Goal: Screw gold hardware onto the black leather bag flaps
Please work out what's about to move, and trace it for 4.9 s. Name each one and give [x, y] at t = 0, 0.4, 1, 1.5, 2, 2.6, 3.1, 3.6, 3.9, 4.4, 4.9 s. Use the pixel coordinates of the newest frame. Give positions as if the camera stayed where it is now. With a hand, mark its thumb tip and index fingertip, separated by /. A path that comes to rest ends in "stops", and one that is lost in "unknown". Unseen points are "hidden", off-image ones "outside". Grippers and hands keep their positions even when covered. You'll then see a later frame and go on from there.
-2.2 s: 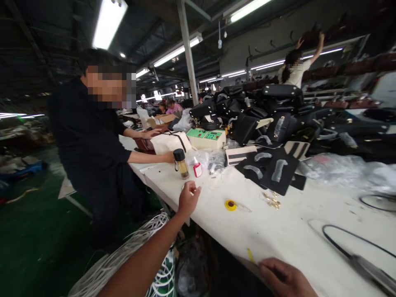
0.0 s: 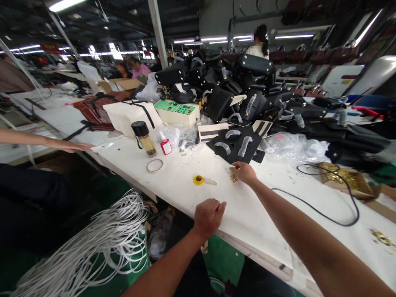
black leather bag flap with striped panel and wrapped handle: [228, 149] [228, 149] [223, 147] [238, 143] [259, 158] stops
small gold hardware piece: hidden hidden hidden hidden hidden hidden [225, 187] [206, 191] stops
left hand: [222, 203]/[218, 215] [224, 207]/[220, 215] [226, 209]/[221, 214] [224, 208]/[221, 215] [225, 207]/[221, 214] [225, 208]/[221, 214] [220, 199]/[219, 197] [208, 190]/[208, 193] [207, 190]/[207, 191] [201, 192]/[203, 189] [204, 192]/[205, 191]
right hand: [231, 168]/[232, 167] [229, 169]/[231, 170] [221, 145]/[222, 145] [242, 146]/[242, 142] [247, 142]/[246, 141] [235, 181]/[235, 178] [225, 188]/[226, 189] [209, 193]/[206, 193] [209, 192]/[206, 191] [210, 183]/[210, 182] [210, 181]/[210, 183]

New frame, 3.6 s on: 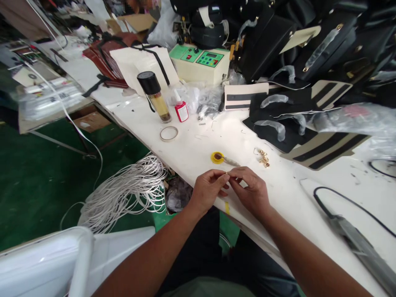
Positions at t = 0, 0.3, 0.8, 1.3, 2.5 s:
small gold hardware piece: [227, 175] [226, 173] [221, 169] [222, 171] [215, 163]
left hand: [230, 175]/[229, 176] [228, 174]/[227, 173] [219, 172]/[222, 170] [222, 173]/[223, 171] [215, 166]/[216, 163]
right hand: [231, 178]/[227, 178] [231, 178]/[227, 176] [230, 163]/[230, 161] [231, 161]/[230, 162] [231, 149]/[229, 153]

